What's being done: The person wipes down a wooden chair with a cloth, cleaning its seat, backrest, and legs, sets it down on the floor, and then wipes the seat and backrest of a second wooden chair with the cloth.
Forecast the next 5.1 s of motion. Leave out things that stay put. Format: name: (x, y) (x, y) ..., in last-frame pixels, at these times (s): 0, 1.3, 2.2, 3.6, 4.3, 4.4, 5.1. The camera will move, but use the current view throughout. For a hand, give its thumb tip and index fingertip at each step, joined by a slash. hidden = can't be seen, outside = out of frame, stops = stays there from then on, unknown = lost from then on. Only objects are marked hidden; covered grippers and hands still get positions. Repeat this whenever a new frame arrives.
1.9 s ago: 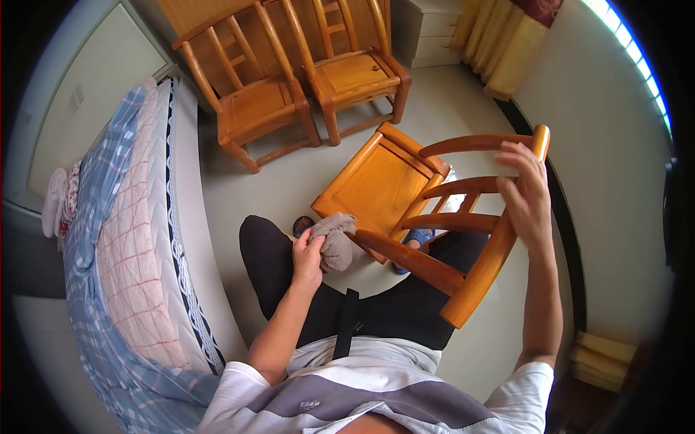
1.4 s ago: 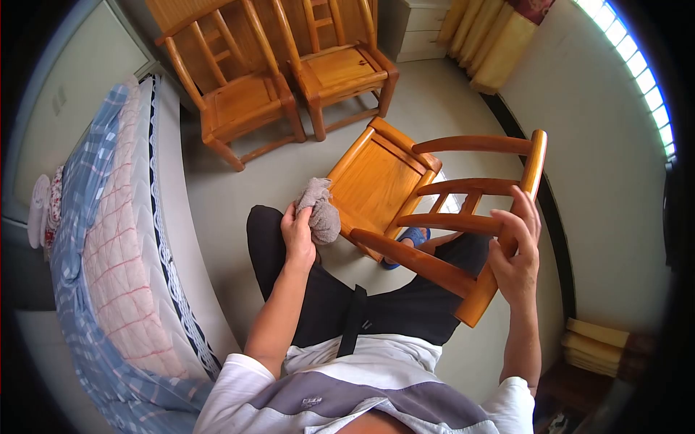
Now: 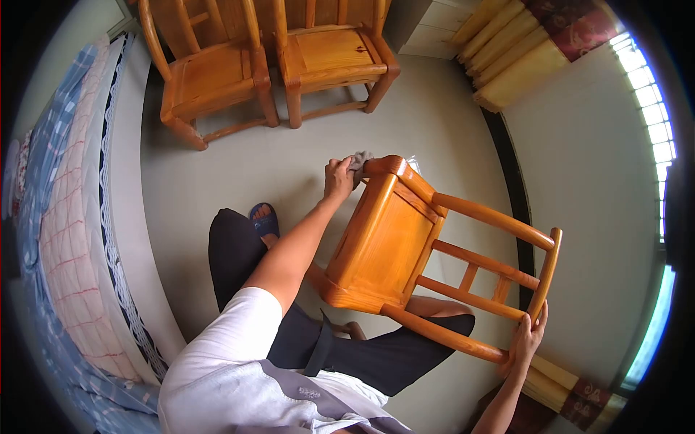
gray cloth: (359, 166) (332, 185) (292, 257) (331, 247) (365, 162) (366, 160) (337, 205)
left hand: (350, 170)/(351, 157) (336, 195)/(327, 189) (290, 252)/(286, 253) (337, 241)/(331, 239) (368, 167)/(363, 158) (368, 164)/(359, 153) (322, 249)/(323, 244)

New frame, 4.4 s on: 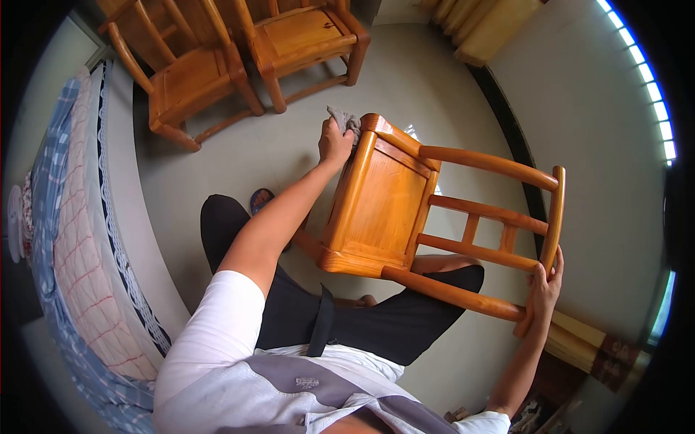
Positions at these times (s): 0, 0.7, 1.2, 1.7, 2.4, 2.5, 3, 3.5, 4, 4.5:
wooden chair: (415, 212) (416, 218) (423, 225) (429, 225) (429, 228) (428, 230) (447, 237) (446, 248) (437, 262) (451, 257)
gray cloth: (346, 126) (325, 175) (310, 210) (312, 190) (318, 187) (321, 185) (404, 193) (376, 221) (513, 320) (569, 335)
left hand: (348, 129)/(339, 120) (321, 222)/(322, 217) (317, 203)/(316, 196) (308, 177)/(310, 171) (312, 176)/(312, 168) (313, 175)/(314, 167) (380, 200)/(392, 170) (384, 159)/(416, 154) (488, 423)/(519, 413) (486, 373)/(499, 364)
right hand: (540, 264)/(556, 246) (540, 263)/(556, 246) (542, 265)/(557, 248) (540, 277)/(546, 260) (531, 290)/(543, 265) (530, 290)/(542, 264) (527, 295)/(543, 265) (529, 292)/(557, 267) (559, 306)/(542, 284) (591, 307)/(575, 294)

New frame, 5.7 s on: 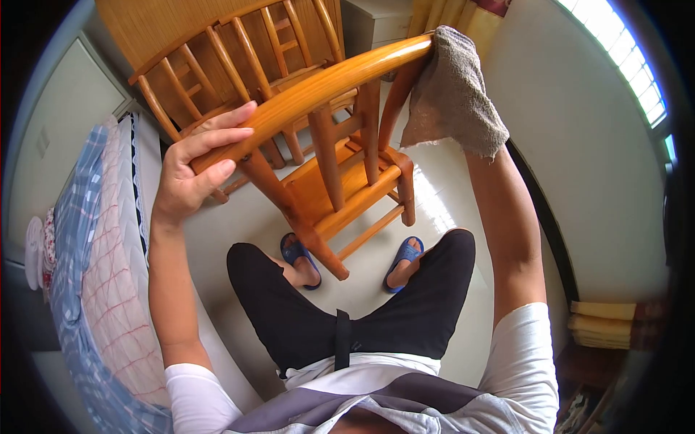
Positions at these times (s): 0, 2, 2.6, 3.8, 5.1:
wooden chair: (331, 157) (289, 195) (284, 193) (306, 190) (301, 195)
gray cloth: (454, 95) (406, 243) (374, 217) (352, 153) (379, 182)
left hand: (226, 170)/(243, 128) (145, 122)/(137, 113) (142, 123)/(134, 116) (158, 126)/(148, 111) (141, 135)/(133, 124)
right hand: (449, 57)/(434, 60) (418, 221)/(409, 219) (393, 218)/(397, 217) (356, 177)/(350, 170) (389, 188)/(381, 180)

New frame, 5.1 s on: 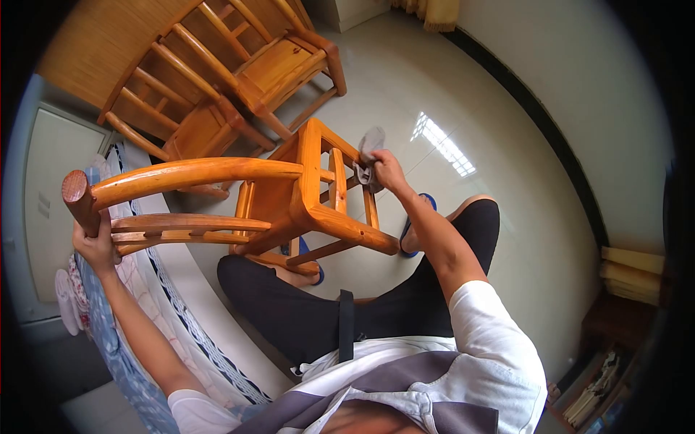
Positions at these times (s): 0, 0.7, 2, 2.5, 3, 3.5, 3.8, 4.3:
gray cloth: (368, 157) (377, 199) (367, 197) (352, 173) (357, 170) (351, 165) (365, 165) (333, 180)
right hand: (380, 162)/(370, 154) (382, 182)/(368, 177) (372, 189)/(353, 181) (346, 194)/(342, 185) (368, 159)/(350, 149) (347, 162)/(336, 162) (376, 158)/(368, 151) (348, 199)/(332, 196)

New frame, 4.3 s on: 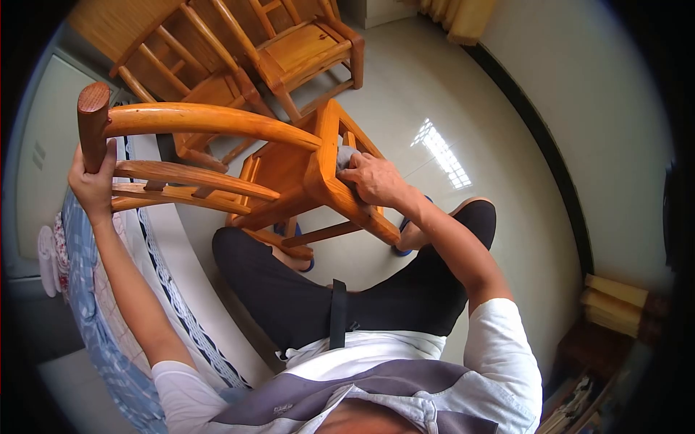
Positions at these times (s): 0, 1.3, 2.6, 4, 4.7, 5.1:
wooden chair: (280, 176) (287, 175) (277, 185) (271, 159) (287, 172) (284, 184)
gray cloth: (346, 161) (378, 182) (380, 224) (336, 182) (317, 222) (363, 178)
left hand: (108, 140)/(98, 132) (114, 136)/(102, 127) (120, 124)/(109, 121) (127, 98)/(115, 97) (163, 77)/(137, 77) (170, 74)/(139, 75)
right hand: (359, 181)/(343, 176) (382, 165)/(371, 162) (378, 223)/(388, 206) (328, 183)/(330, 172) (319, 238)/(315, 232) (373, 185)/(368, 172)

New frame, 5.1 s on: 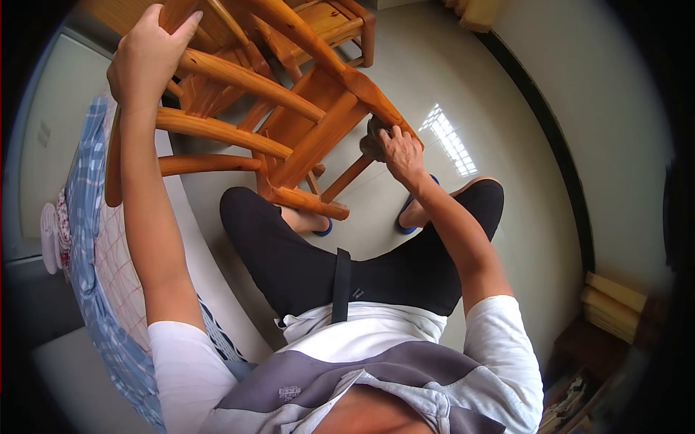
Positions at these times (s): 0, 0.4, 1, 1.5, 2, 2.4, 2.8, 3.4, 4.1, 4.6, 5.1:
wooden chair: (299, 125) (292, 122) (282, 129) (283, 129) (282, 126) (282, 127) (287, 126) (281, 127) (270, 112) (284, 122) (280, 134)
gray cloth: (375, 141) (317, 189) (328, 211) (317, 194) (325, 178) (311, 206) (368, 196) (327, 178) (304, 165) (300, 181) (345, 171)
left hand: (199, 13)/(167, 18) (204, 7)/(172, 12) (179, 20)/(149, 25) (175, 24)/(145, 30) (170, 26)/(143, 37) (168, 29)/(142, 38) (164, 33)/(138, 46) (169, 29)/(138, 36) (190, 7)/(162, 14) (184, 15)/(148, 17) (168, 35)/(140, 40)
right hand: (384, 148)/(380, 135) (317, 209)/(314, 194) (336, 202)/(326, 196) (330, 207)/(326, 192) (331, 177)/(321, 169) (325, 228)/(314, 225) (372, 189)/(366, 180) (330, 180)/(327, 166) (312, 178)/(304, 167) (306, 198)/(300, 192) (351, 181)/(354, 163)

